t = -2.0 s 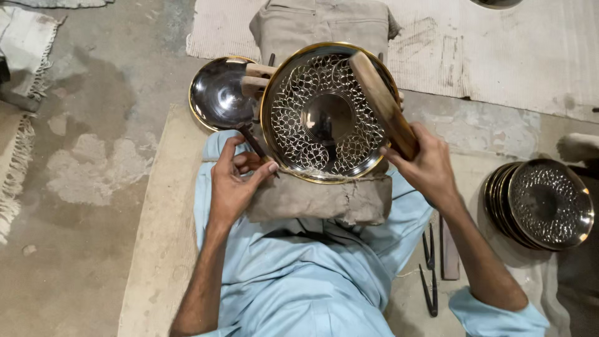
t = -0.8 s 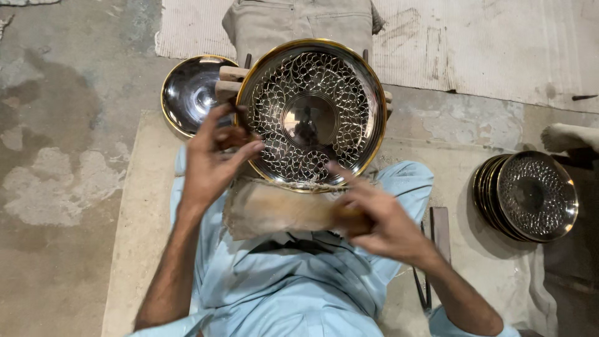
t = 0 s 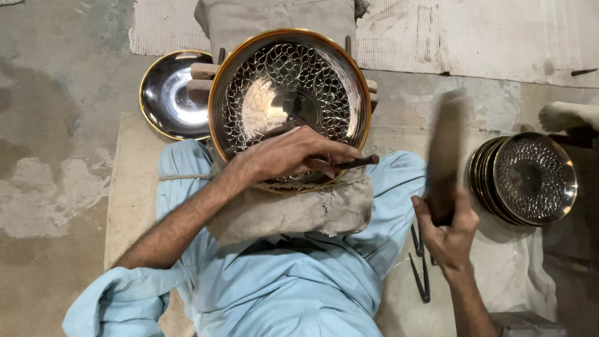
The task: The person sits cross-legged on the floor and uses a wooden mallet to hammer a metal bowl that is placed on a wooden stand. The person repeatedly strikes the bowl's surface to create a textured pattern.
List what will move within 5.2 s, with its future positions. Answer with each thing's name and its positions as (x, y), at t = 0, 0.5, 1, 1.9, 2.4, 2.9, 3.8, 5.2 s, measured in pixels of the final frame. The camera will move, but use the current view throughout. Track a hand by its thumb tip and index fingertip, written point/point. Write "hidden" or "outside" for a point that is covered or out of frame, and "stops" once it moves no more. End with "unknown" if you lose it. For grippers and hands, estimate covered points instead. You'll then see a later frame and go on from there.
wooden mallet: (446, 159) (451, 213) (425, 195) (403, 148) (389, 95) (382, 109) (476, 143) (415, 192)
dark metal chisel: (354, 164) (354, 178) (355, 169) (322, 139) (306, 138) (311, 139) (346, 155) (359, 177)
left hand: (328, 172)/(360, 155) (332, 174)/(368, 168) (329, 178)/(355, 158) (318, 159)/(324, 127) (316, 158)/(300, 123) (315, 160)/(307, 128) (328, 171)/(349, 140) (328, 163)/(365, 163)
right hand: (417, 199)/(441, 177) (431, 215)/(440, 201) (422, 206)/(439, 184) (440, 184)/(433, 141) (442, 132)/(430, 84) (445, 121)/(423, 90) (445, 189)/(452, 155) (415, 214)/(434, 202)

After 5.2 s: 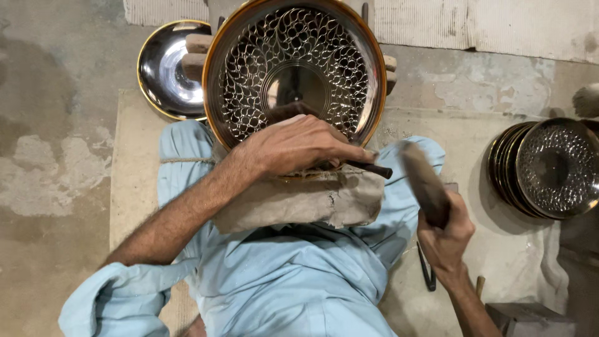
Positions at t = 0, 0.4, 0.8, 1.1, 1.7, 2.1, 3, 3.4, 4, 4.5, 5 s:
wooden mallet: (424, 183) (421, 170) (458, 143) (437, 133) (424, 126) (410, 52) (401, 92) (442, 76) (411, 133) (420, 149) (417, 152)
dark metal chisel: (366, 167) (362, 156) (351, 135) (346, 130) (317, 120) (307, 121) (321, 121) (329, 124) (343, 134) (348, 140) (344, 144)
left hand: (333, 151)/(372, 152) (336, 159)/(366, 144) (319, 151)/(352, 123) (321, 150)/(346, 116) (320, 142)/(315, 107) (320, 142)/(303, 107) (317, 144)/(317, 110) (320, 147)/(324, 111) (321, 155)/(344, 120) (317, 157)/(347, 128) (319, 160)/(344, 134)
right hand: (423, 206)/(443, 195) (427, 200)/(440, 189) (438, 186)/(468, 156) (456, 162)/(469, 130) (451, 165)/(454, 118) (459, 112)/(450, 52) (457, 126)/(442, 73) (465, 144)/(470, 89) (453, 161)/(456, 132) (443, 175)/(456, 140) (434, 171)/(443, 152)

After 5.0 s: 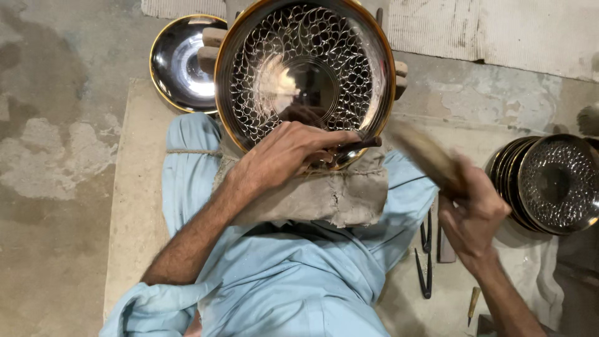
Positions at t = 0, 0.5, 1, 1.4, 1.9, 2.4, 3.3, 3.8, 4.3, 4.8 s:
wooden mallet: (428, 159) (426, 124) (371, 67) (350, 87) (358, 88) (348, 83) (356, 50) (439, 57) (458, 107) (428, 140)
dark metal chisel: (356, 146) (294, 125) (295, 133) (291, 136) (292, 135) (294, 139) (303, 127) (328, 120) (349, 128) (356, 139)
left hand: (328, 160)/(357, 136) (312, 148)/(293, 119) (313, 148)/(298, 130) (314, 151)/(290, 133) (315, 149)/(291, 128) (317, 152)/(288, 124) (324, 148)/(302, 126) (330, 147)/(323, 112) (335, 155)/(345, 115) (344, 159)/(359, 125)
right hand: (444, 179)/(456, 161) (446, 173)/(454, 125) (453, 111)/(423, 49) (437, 88)/(384, 46) (445, 81)/(390, 48) (447, 81)/(387, 36) (441, 81)/(395, 50) (475, 116)/(451, 56) (494, 168)/(505, 105) (471, 174)/(480, 136)

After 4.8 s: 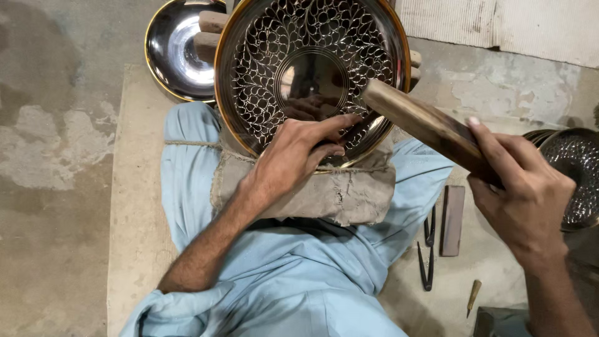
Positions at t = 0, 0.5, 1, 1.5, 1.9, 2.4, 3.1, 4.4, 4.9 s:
wooden mallet: (431, 129) (435, 155) (465, 149) (449, 114) (484, 94) (498, 128) (478, 221) (466, 187) (499, 143)
dark metal chisel: (357, 129) (366, 140) (339, 96) (351, 108) (358, 111) (370, 122) (374, 159) (371, 147) (361, 123)
left hand: (344, 150)/(359, 115) (345, 156)/(370, 127) (336, 126)/(338, 78) (339, 134)/(350, 92) (341, 139)/(354, 99) (345, 142)/(374, 105) (347, 147)/(385, 147) (343, 144)/(380, 132) (332, 131)/(362, 108)
right hand: (474, 164)/(485, 126) (460, 190)/(476, 162) (448, 200)/(482, 162) (464, 170)/(491, 133) (485, 158)/(504, 111) (466, 179)/(481, 139) (438, 201)/(455, 191) (422, 197)/(443, 182) (433, 175)/(449, 164)

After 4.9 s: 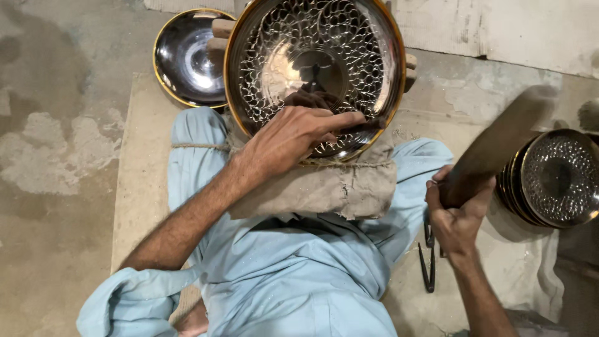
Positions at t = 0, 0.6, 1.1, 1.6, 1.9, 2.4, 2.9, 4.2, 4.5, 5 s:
wooden mallet: (496, 145) (414, 128) (410, 128) (410, 74) (380, 80) (384, 83) (437, 113) (391, 91) (390, 64) (385, 53)
dark metal chisel: (359, 127) (349, 119) (341, 114) (305, 102) (303, 108) (313, 105) (361, 125) (340, 103) (332, 99) (300, 100)
left hand: (331, 136)/(360, 113) (316, 135)/(350, 104) (319, 137)/(340, 106) (318, 127)/(300, 87) (317, 129)/(299, 90) (321, 127)/(309, 89) (340, 135)/(370, 115) (320, 122)/(338, 92) (318, 123)/(328, 85) (311, 120)/(299, 83)
right hand: (433, 180)/(448, 167) (440, 169)/(449, 131) (441, 171)/(443, 135) (467, 122)/(470, 71) (471, 98)/(437, 46) (467, 113)/(445, 71) (449, 157)/(463, 137) (433, 129)/(441, 96) (431, 111)/(436, 73) (437, 108)/(436, 55)

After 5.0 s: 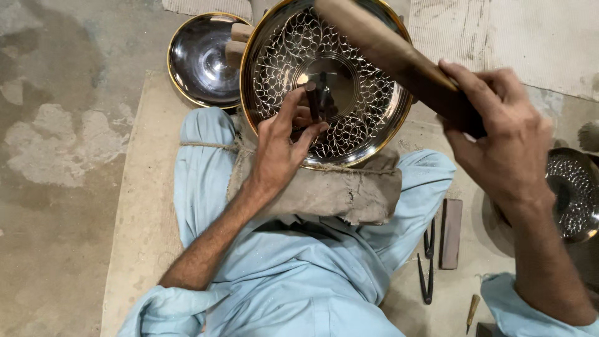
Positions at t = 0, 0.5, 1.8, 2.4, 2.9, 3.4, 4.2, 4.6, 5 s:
wooden mallet: (402, 64) (347, 61) (481, 85) (413, 135) (448, 162) (450, 175) (432, 120) (405, 68) (388, 70)
dark metal chisel: (314, 104) (310, 104) (358, 120) (364, 123) (375, 142) (373, 145) (331, 103) (318, 104) (325, 103)
left hand: (323, 125)/(314, 88) (325, 124)/(308, 89) (337, 139)/(363, 105) (339, 139)/(370, 112) (347, 143)/(382, 130) (349, 145)/(377, 134) (328, 125)/(331, 88) (325, 128)/(315, 88) (329, 128)/(322, 87)
right hand: (450, 120)/(454, 69) (447, 83)/(418, 33) (448, 153)/(458, 124) (440, 178)/(445, 155) (424, 190)/(441, 177) (419, 192)/(434, 182) (441, 164)/(456, 143) (470, 108)/(474, 55) (463, 103)/(445, 47)

